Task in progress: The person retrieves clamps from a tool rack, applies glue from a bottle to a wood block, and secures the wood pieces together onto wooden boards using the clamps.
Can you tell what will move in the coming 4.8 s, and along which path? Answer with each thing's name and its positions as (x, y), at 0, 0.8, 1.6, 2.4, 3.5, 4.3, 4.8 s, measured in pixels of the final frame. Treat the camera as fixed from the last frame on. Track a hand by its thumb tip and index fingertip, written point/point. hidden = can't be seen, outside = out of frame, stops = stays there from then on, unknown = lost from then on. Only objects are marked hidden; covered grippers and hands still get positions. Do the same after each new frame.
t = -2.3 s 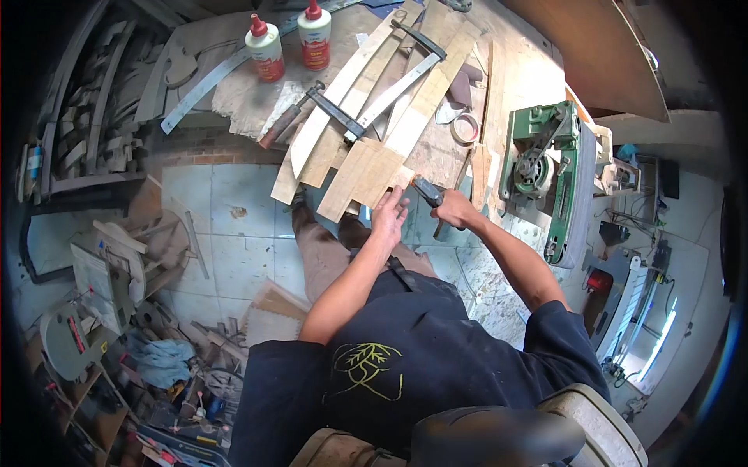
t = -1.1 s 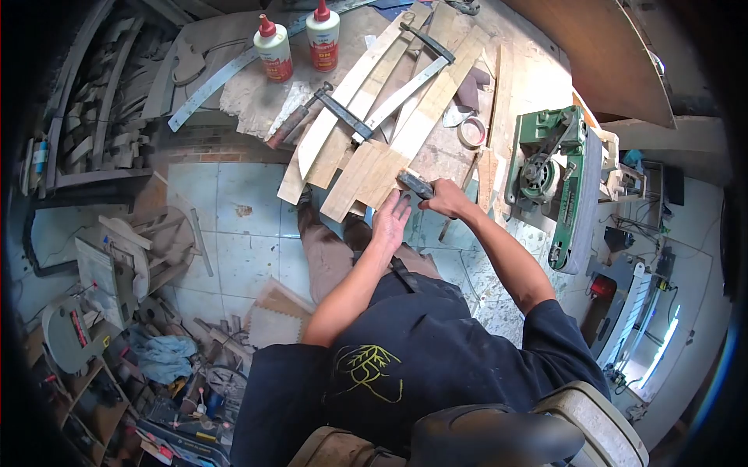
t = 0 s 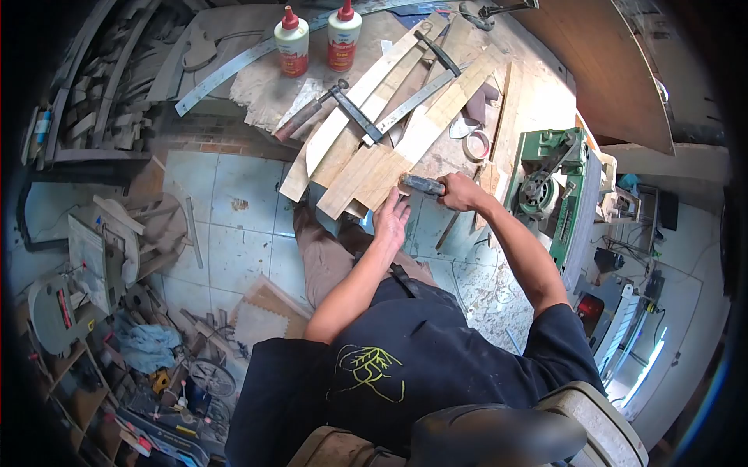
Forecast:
black spring clamp with orange tips: (428, 186) (425, 176) (426, 178) (456, 147) (450, 138) (442, 133) (440, 130)
long wooden board with stacked glued blocks: (425, 132) (425, 130) (427, 131) (452, 117) (462, 114) (465, 104) (465, 102)
left hand: (396, 189)/(395, 188) (395, 189)/(395, 187) (377, 191)/(386, 193) (378, 182)/(393, 197) (407, 186)/(400, 156) (399, 178)/(404, 153) (397, 177)/(404, 153)
right hand: (443, 199)/(443, 194) (447, 184)/(443, 177) (443, 189)/(444, 177) (494, 116)/(470, 108) (466, 103)/(440, 82) (453, 95)/(433, 82) (456, 97)/(434, 81)

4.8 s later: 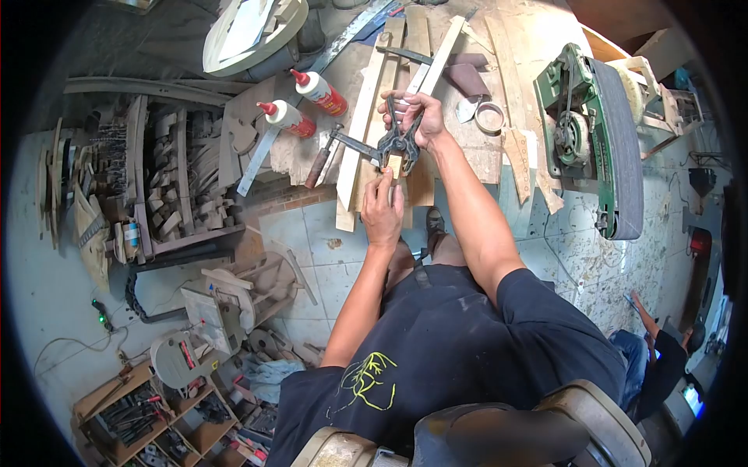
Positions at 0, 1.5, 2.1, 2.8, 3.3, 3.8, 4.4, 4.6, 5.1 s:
black spring clamp with orange tips: (399, 138) (461, 173) (461, 173) (461, 173) (461, 173) (475, 164) (491, 150) (483, 129) (468, 120)
long wooden board with stacked glued blocks: (420, 96) (439, 150) (443, 154) (444, 155) (443, 152) (454, 151) (468, 141) (464, 123) (454, 116)
left hand: (398, 189)/(389, 168) (425, 233)/(403, 220) (428, 235)/(405, 222) (429, 236)/(405, 221) (434, 236)/(410, 223) (453, 241)/(432, 228) (437, 242)/(433, 230) (426, 237)/(423, 224) (401, 225)/(402, 214)
right hand: (409, 97)/(384, 96) (465, 194)/(468, 193) (470, 198)/(472, 196) (472, 197)/(473, 195) (480, 197)/(477, 194) (460, 222)/(463, 216) (480, 213)/(483, 203) (480, 194)/(487, 184) (476, 187)/(488, 178)

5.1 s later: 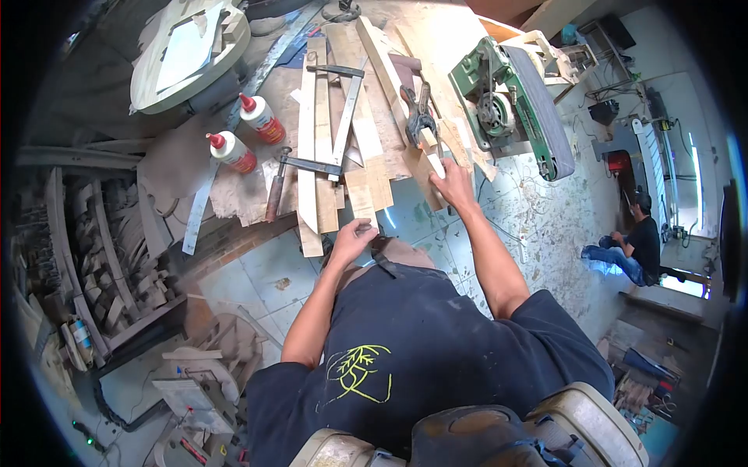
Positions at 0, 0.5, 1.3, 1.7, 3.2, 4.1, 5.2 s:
black spring clamp with orange tips: (420, 117) (409, 113) (416, 118) (416, 118) (418, 121) (518, 56) (392, 126)
metal F-clamp with red wooden handle: (337, 154) (337, 154) (326, 139) (334, 137) (524, 255) (515, 253) (445, 140)
long wooden board with stacked glued blocks: (402, 117) (390, 107) (399, 111) (399, 111) (401, 97) (357, 58) (376, 155)
left hand: (375, 230)/(369, 221) (335, 223)/(334, 214) (305, 166)/(292, 170) (311, 157)/(309, 167) (389, 96)/(396, 95) (341, 61)/(338, 37) (343, 176)/(325, 164)
right hand: (434, 174)/(440, 165) (424, 171)/(439, 163) (343, 193)/(348, 149) (318, 167)/(331, 147) (555, 258)/(531, 280) (540, 272)/(520, 290) (472, 143)/(473, 169)

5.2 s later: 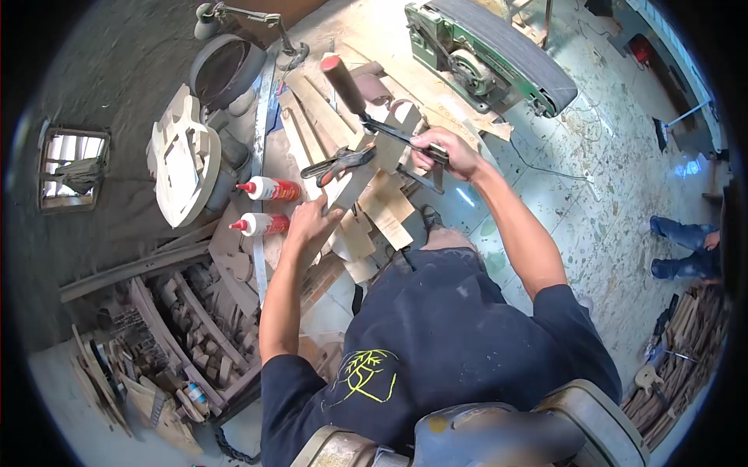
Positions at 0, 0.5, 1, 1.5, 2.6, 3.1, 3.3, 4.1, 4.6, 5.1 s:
black spring clamp with orange tips: (339, 165) (336, 159) (343, 158) (347, 154) (360, 174) (359, 175) (360, 175) stops
metal F-clamp with red wooden handle: (407, 140) (399, 128) (391, 126) (395, 124) (398, 142) (398, 148) stops
left hand: (340, 214)/(325, 209) (338, 210)/(330, 201) (341, 206)/(326, 201) (338, 202)/(324, 196) (356, 215)/(338, 212) stops
right hand: (416, 138)/(432, 162) (411, 124)/(424, 146) (397, 124)/(408, 140) (401, 123)/(415, 140) (410, 143)/(426, 164) (412, 152)/(428, 168) stops

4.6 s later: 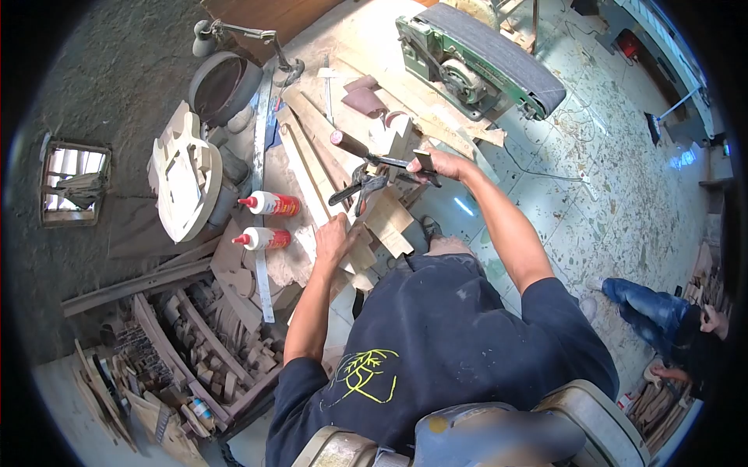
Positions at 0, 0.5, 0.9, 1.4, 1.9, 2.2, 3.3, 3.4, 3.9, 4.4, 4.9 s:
metal F-clamp with red wooden handle: (394, 162) (393, 161) (393, 163) (387, 162) (374, 147) (372, 146) (387, 160) (391, 158) (393, 152) (389, 143) (388, 151)
maroon folded sandpaper: (365, 97) (365, 97) (365, 97) (365, 97) (360, 96) (357, 90) (663, 307) (665, 317) hidden hidden hidden
left hand: (359, 230)/(343, 226) (357, 229)/(340, 223) (310, 195)/(309, 184) (356, 142)/(350, 137) (360, 139)/(352, 133) (359, 137)/(349, 131) (359, 136)/(352, 131) (359, 136)/(352, 131) (359, 135)/(353, 130) (357, 136)/(354, 130) (352, 125)/(353, 133)
right hand: (407, 167)/(420, 178) (407, 166)/(420, 177) (408, 166)/(420, 175) (407, 165)/(418, 180) (368, 116)/(369, 113) (371, 94)/(370, 91) (660, 321)/(660, 313) (665, 323)/(666, 315) (657, 302)/(657, 298) (435, 182)/(422, 149) (433, 181)/(423, 169)

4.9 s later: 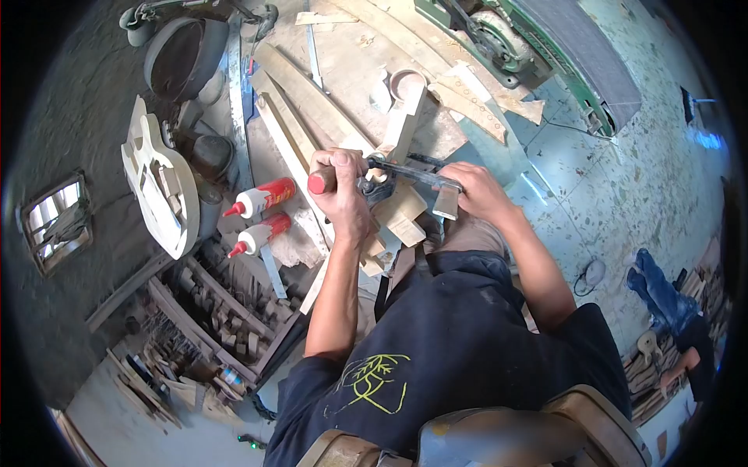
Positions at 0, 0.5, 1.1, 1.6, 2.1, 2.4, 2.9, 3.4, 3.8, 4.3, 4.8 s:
metal F-clamp with red wooden handle: (395, 168) (394, 170) (387, 178) (378, 183) (377, 186) (385, 188) (381, 188) (383, 188) (385, 185) (385, 177) (402, 178)
long wooden board with stacked glued blocks: (362, 201) (362, 201) (362, 213) (352, 219) (358, 213) (352, 224) (350, 226) (358, 212) (354, 218) (358, 211) (368, 214)
left hand: (340, 153)/(343, 161) (358, 147)/(349, 168) (362, 148)/(351, 166) (360, 147)/(351, 167) (363, 163)/(347, 172) (341, 134)/(347, 158) (343, 137)/(344, 158) (373, 166)/(353, 173) (360, 135)/(354, 160) (366, 147)/(352, 164) (365, 145)/(350, 167)
right hand: (453, 190)/(442, 177) (452, 189)/(442, 176) (399, 156)/(382, 143) (396, 154)/(381, 149) (396, 152)/(390, 143) (393, 155)/(385, 142) (394, 149)/(379, 143) (396, 150)/(380, 141) (392, 147)/(373, 143) (404, 126)/(369, 110) (440, 125)/(420, 100)

